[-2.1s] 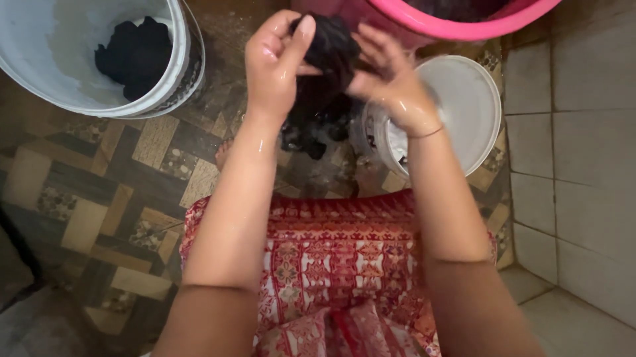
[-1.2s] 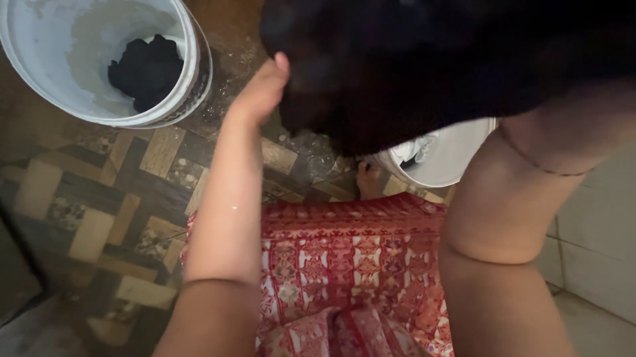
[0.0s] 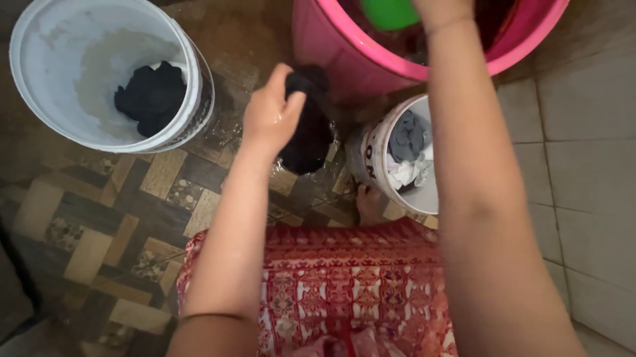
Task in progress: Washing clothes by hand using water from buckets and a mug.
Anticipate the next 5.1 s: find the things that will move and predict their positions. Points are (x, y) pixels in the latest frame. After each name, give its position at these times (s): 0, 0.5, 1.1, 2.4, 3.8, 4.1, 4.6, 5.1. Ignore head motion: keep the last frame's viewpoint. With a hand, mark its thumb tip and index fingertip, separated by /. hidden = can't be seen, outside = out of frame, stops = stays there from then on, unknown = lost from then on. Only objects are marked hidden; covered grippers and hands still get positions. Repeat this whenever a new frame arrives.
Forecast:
black garment: (307, 121) (302, 119) (288, 115) (354, 74) (331, 136) (347, 165) (307, 142) (303, 159)
green plastic mug: hidden (378, 8) (390, 11) (410, 25) stops
left hand: (300, 92)/(292, 80) (325, 123)/(286, 86) (324, 100)/(330, 99) (292, 59)/(299, 56) (311, 111)/(317, 123) (328, 138)/(332, 141) (285, 75)/(295, 79) (297, 101)/(306, 102)

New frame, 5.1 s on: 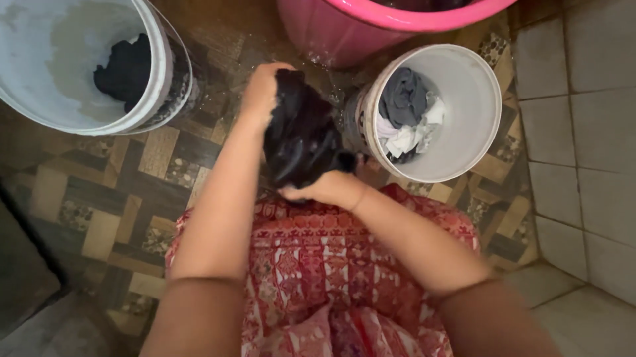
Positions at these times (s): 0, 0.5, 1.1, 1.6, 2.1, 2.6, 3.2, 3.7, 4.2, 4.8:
black garment: (301, 134) (302, 115) (292, 97) (291, 126) (292, 114) (82, 75) (122, 71) stops
blue-grey garment: (402, 97) (402, 97) (402, 97) (402, 97) (402, 97) (402, 97) (402, 97) (406, 95) (441, 82) (475, 105)
left hand: (288, 72)/(299, 72) (283, 75)/(288, 70) (186, 40)/(248, 21) (281, 61)/(271, 41) (279, 70)/(262, 59) outside (305, 82)/(294, 70) (363, 124)/(355, 113) (350, 116)/(342, 103) (370, 142)/(369, 64)
right hand: (283, 196)/(282, 176) (336, 145)/(313, 127) (337, 127)/(296, 116) (297, 200)/(282, 146) (268, 164)/(270, 124) (276, 119)/(271, 107) (415, 117)/(408, 117) (384, 131)/(396, 116) (467, 62)/(464, 64) (488, 167)/(560, 51)

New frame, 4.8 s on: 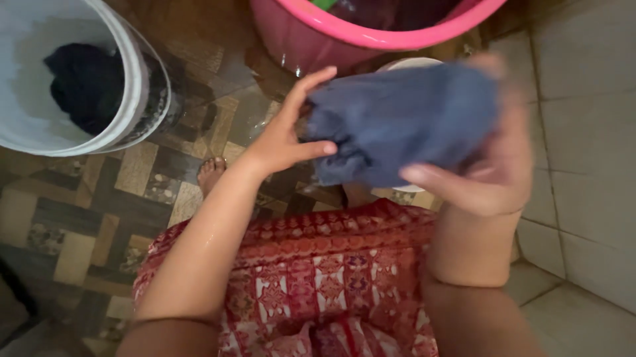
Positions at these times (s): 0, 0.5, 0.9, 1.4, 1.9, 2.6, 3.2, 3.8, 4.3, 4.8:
green plastic mug: (324, 4) (324, 4) (324, 4) outside outside outside outside (366, 1) outside (368, 9)
blue-grey garment: (402, 124) (233, 96) (269, 120) (247, 111) (246, 123) (252, 112) (252, 135) (245, 114) (235, 113) (239, 111)
left hand: (336, 151)/(331, 76) (191, 59)/(180, 70) (246, 91)/(237, 85) (233, 78)/(277, 78) (276, 104)/(280, 100) (282, 64)/(288, 67) (319, 100)/(322, 99) (337, 97)/(330, 68) (301, 106)/(294, 87) (310, 104)/(326, 96)
right hand: (433, 178)/(488, 68) (357, 86)/(346, 66) (333, 81)/(329, 71) outside outside outside (315, 25)/(309, 39) (331, 28)/(350, 15) outside (380, 27)/(384, 30)

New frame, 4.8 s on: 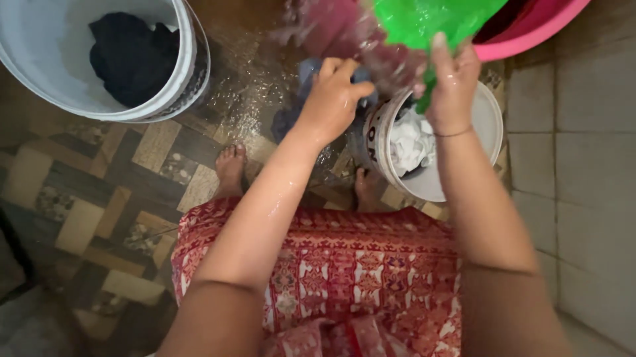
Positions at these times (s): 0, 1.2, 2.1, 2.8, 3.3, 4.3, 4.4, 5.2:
green plastic mug: (432, 19) outside stops
blue-grey garment: (308, 94) (405, 59) (327, 97) (308, 119) (346, 97) (299, 98) (282, 85) (119, 27)
white garment: (411, 142) (411, 142) (411, 142) (411, 142) (411, 142) (411, 142) (411, 142) (401, 117)
left hand: (351, 101)/(368, 95) (329, 125)/(301, 52) (269, 53)/(301, 50) (308, 85)/(308, 79) (275, 43)/(316, 39) (315, 63)/(300, 52) (285, 36)/(280, 28) (283, 55)/(270, 46)
right hand: (438, 37)/(439, 42) (480, 74)/(470, 48) (403, 81)/(355, 71) (279, 148)/(293, 108) (346, 141)/(319, 105) (272, 149)/(298, 96) (280, 140)/(315, 81) (384, 131)/(399, 111)

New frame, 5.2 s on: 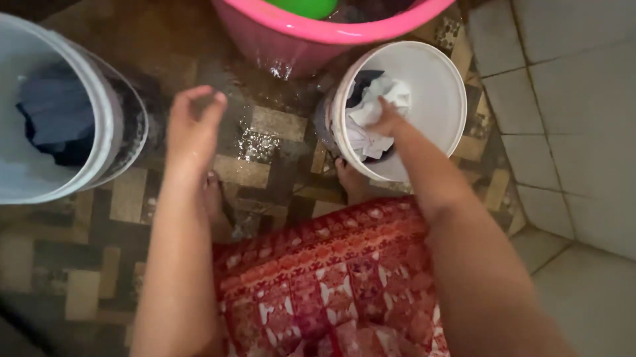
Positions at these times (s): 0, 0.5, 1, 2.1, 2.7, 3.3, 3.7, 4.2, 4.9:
white garment: (378, 107) (385, 109) (391, 120) (391, 120) (391, 120) (391, 120) (378, 112) (370, 107) (399, 151)
left hand: (222, 97)/(207, 90) (286, 109)/(276, 103) (332, 147)/(319, 122) (322, 189)/(316, 187) (312, 155)/(318, 173) (333, 180)/(314, 165) (338, 157)/(319, 148) (339, 140)/(321, 133) (346, 136)/(329, 123)
right hand: (366, 123)/(377, 97) (393, 92)/(389, 81) (431, 177)/(446, 152) (316, 195)/(325, 184) (322, 175)/(324, 190) (382, 141)/(380, 139) (351, 140)/(356, 116) (386, 106)/(385, 105) (467, 113)/(480, 93)

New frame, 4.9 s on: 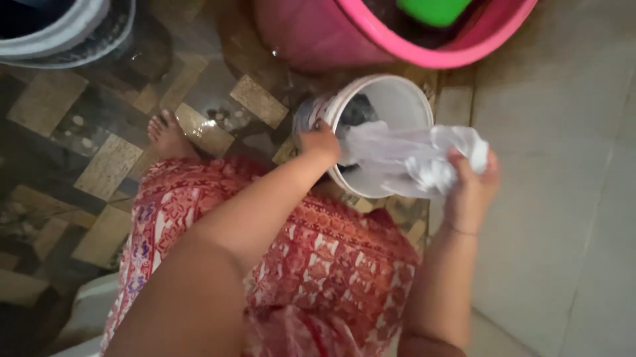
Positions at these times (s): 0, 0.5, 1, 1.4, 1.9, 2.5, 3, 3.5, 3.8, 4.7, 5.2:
white garment: (415, 159) (361, 137) (352, 145) (460, 171) (453, 184) (465, 181) (414, 161) (448, 163) (423, 150) (367, 128) (502, 163)
left hand: (329, 141)/(318, 123) (334, 143)/(316, 129) (335, 133)/(318, 121) (382, 166)/(383, 139) (368, 155)/(361, 140) (383, 146)/(372, 146) (359, 118)/(372, 123) (360, 132)/(348, 125) (365, 151)/(359, 150) (359, 132)/(346, 126) (358, 128)/(353, 123)
right hand: (457, 155)/(470, 145) (332, 163)/(332, 156) (338, 160)/(353, 146) (468, 183)/(480, 174) (469, 200)/(481, 193) (496, 180)/(489, 162) (397, 164)/(381, 161) (475, 161)/(482, 162) (430, 158)/(453, 135) (336, 148)/(334, 136) (582, 214)/(592, 191)

